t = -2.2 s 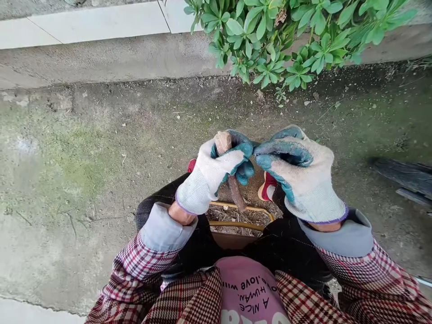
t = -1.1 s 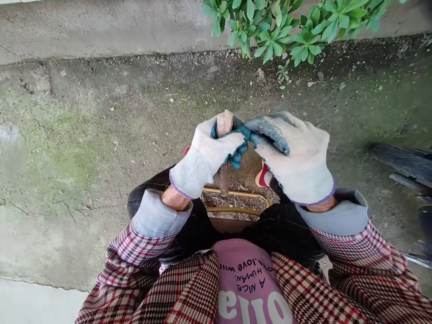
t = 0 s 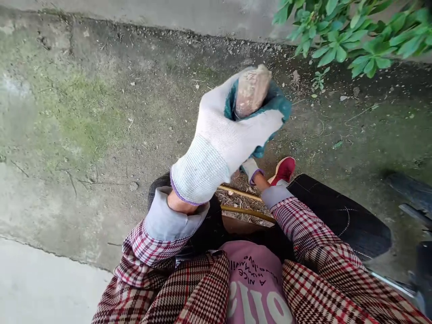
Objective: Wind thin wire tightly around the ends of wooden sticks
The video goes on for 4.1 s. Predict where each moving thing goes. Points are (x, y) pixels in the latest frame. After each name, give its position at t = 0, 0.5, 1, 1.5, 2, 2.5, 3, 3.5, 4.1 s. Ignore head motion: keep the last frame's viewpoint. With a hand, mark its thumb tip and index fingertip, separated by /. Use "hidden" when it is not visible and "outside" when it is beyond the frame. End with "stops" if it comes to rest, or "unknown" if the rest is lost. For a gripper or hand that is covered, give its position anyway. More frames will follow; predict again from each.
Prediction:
thick wooden stick: (250, 97) (256, 96) (273, 123) (213, 116) (281, 113) (212, 104) (207, 105) (203, 97) (280, 133)
thin metal wire: hidden (252, 152) (297, 134) (290, 115) (283, 167) (289, 95) (298, 96) (296, 94) (317, 126)
left hand: (282, 108)/(272, 111) (279, 113)/(273, 114) (279, 134)/(274, 125) (233, 105)/(229, 96) (278, 123)/(277, 118) (230, 92)/(228, 88) (224, 90)/(223, 84) (223, 75)/(221, 70) (305, 134)/(307, 129)

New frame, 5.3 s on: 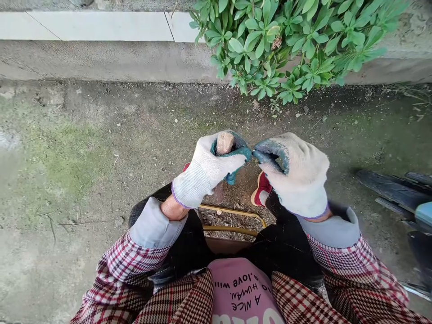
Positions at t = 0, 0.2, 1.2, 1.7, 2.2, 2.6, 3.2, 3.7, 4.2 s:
thick wooden stick: (223, 153) (226, 151) (220, 145) (227, 155) (223, 164) (222, 170) (222, 183) (222, 185) (219, 173)
thin metal wire: (252, 151) (263, 149) (250, 149) (250, 142) (255, 154) (254, 153) (252, 156) (253, 161) hidden
left hand: (247, 155)/(243, 155) (247, 155)/(243, 155) (237, 148)/(234, 146) (246, 159)/(246, 157) (246, 161)/(245, 157) (248, 160)/(245, 157) (248, 170)/(235, 173) (258, 171)/(237, 174) (250, 173)/(251, 172)
right hand: (261, 155)/(256, 153) (279, 140)/(280, 142) (266, 159)/(260, 155) (261, 159)/(256, 156) (268, 159)/(258, 150) (263, 162)/(258, 152) (260, 170)/(253, 157) (261, 172)/(252, 164) (252, 162)/(257, 171)

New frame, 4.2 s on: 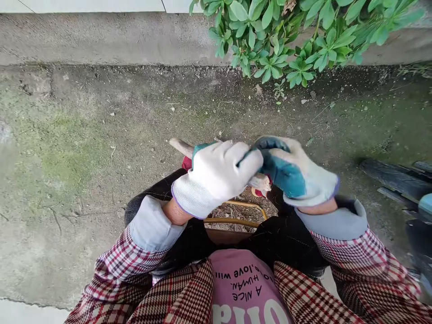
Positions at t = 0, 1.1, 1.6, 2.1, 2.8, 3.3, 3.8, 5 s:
thick wooden stick: (219, 166) (222, 168) (219, 166) (222, 171) (231, 151) (219, 164) (221, 171) (222, 184)
thin metal wire: hidden (254, 151) (252, 143) (249, 135) (256, 152) (256, 150) (256, 148) (250, 154)
left hand: (252, 165)/(254, 164) (249, 162)/(244, 159) (248, 166)/(252, 165) (248, 153)/(244, 150) (249, 160)/(246, 158) (246, 162)/(252, 165) (245, 157)/(243, 156) (256, 163)/(243, 164)
right hand: (256, 154)/(261, 164) (258, 161)/(258, 158) (251, 154)/(256, 165) (256, 158)/(252, 152) (257, 160)/(256, 159) (255, 153)/(264, 166) unknown

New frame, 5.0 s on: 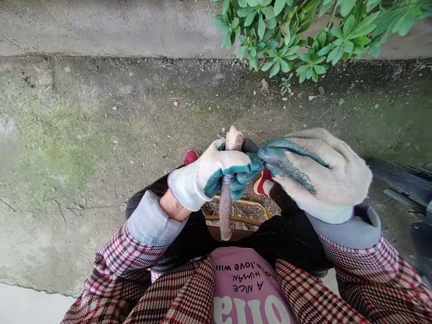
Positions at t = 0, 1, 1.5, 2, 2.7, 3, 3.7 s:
thick wooden stick: (227, 183) (231, 166) (236, 149) (227, 170) (230, 173) (237, 151) (232, 170)
left hand: (265, 161)/(249, 162) (258, 168)/(264, 167) (250, 157)/(251, 153) (254, 155)/(248, 153) (260, 156)/(248, 157) (256, 154)/(250, 154) (254, 171)/(260, 170)
right hand: (270, 170)/(260, 161) (265, 155)/(269, 161) (265, 153)/(266, 160) (268, 160)/(265, 150) (267, 161)/(261, 152) (264, 159)/(262, 152) (260, 158)/(265, 162)

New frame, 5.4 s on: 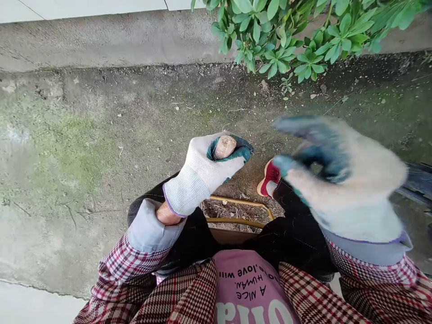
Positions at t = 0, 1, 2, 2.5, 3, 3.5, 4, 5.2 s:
thick wooden stick: (223, 149) (222, 174) (219, 179) (217, 176) (215, 184) (220, 172) (230, 162) (232, 165)
thin metal wire: (248, 131) (248, 128) (246, 137) (253, 161) (247, 166) hidden hidden hidden
left hand: (247, 155)/(244, 155) (254, 159)/(247, 166) (254, 162)/(241, 166) (245, 169)/(239, 169) (240, 171)/(236, 170) (239, 171)/(247, 164) (239, 164)/(241, 162) (241, 168)/(244, 168)

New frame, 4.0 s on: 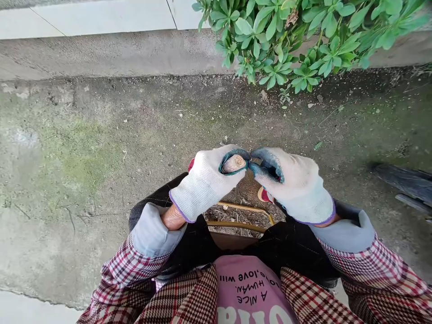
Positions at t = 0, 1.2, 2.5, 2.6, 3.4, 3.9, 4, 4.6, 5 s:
thick wooden stick: (233, 165) (234, 167) (229, 193) (229, 202) (195, 240) (219, 229) (228, 238) (231, 201) (222, 196)
thin metal wire: hidden hidden (248, 162) (251, 168) (222, 230) (227, 236) (232, 237) (233, 201) (222, 195)
left hand: (241, 167)/(243, 165) (244, 171)/(246, 170) (243, 183)/(246, 160) (245, 197)/(248, 169) (215, 241)/(215, 209) (227, 244)/(226, 225) (233, 242)/(233, 225) (223, 205)/(219, 204) (226, 211)/(222, 209)
right hand: (257, 167)/(252, 157) (254, 175)/(249, 170) (263, 162)/(260, 163) (265, 169)/(262, 169) (242, 243)/(237, 235) (239, 250)/(234, 246) (244, 239)/(239, 236) (237, 210)/(236, 210) (235, 193)/(236, 195)

